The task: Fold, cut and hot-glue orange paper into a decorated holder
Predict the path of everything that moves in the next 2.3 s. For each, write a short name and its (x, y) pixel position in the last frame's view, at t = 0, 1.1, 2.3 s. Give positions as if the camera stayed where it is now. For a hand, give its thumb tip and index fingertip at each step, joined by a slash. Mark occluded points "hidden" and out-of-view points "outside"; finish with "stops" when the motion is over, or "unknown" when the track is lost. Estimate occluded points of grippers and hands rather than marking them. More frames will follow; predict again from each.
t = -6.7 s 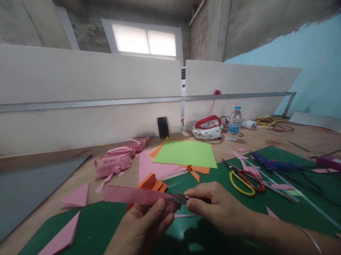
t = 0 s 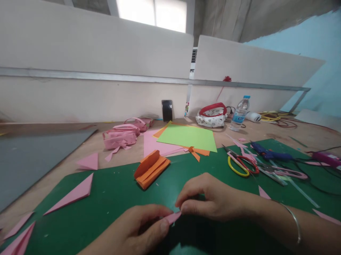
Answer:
pink paper strip: (172, 218) (169, 213) (179, 209)
left hand: (175, 215)/(177, 222) (174, 217)/(175, 202) (176, 208)/(177, 224)
right hand: (181, 210)/(177, 211) (182, 219)/(185, 213) (188, 200)/(189, 206)

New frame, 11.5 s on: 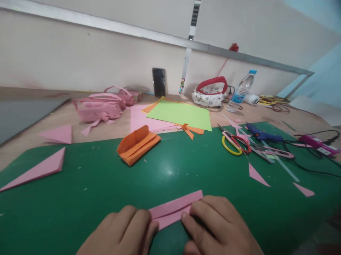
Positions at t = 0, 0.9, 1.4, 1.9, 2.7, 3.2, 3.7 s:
pink paper strip: (173, 211) (162, 221) (162, 225) (155, 221) (168, 189) (159, 188) (162, 190)
right hand: (194, 235)/(187, 220) (191, 226)/(183, 224) (193, 219)/(188, 234) (178, 211)/(179, 221) (186, 187)/(181, 191) (173, 184)/(174, 188) (174, 186)/(178, 190)

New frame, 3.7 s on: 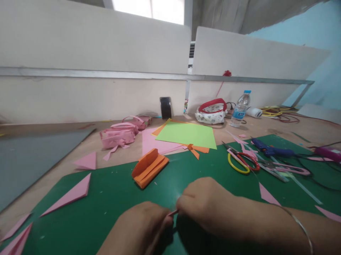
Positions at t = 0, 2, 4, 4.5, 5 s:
pink paper strip: (173, 213) (179, 196) hidden (176, 203) (176, 224)
left hand: (171, 212)/(160, 241) (191, 199)/(187, 214) unknown
right hand: (183, 209)/(187, 213) (183, 191)/(183, 191) (226, 132)/(221, 134) unknown

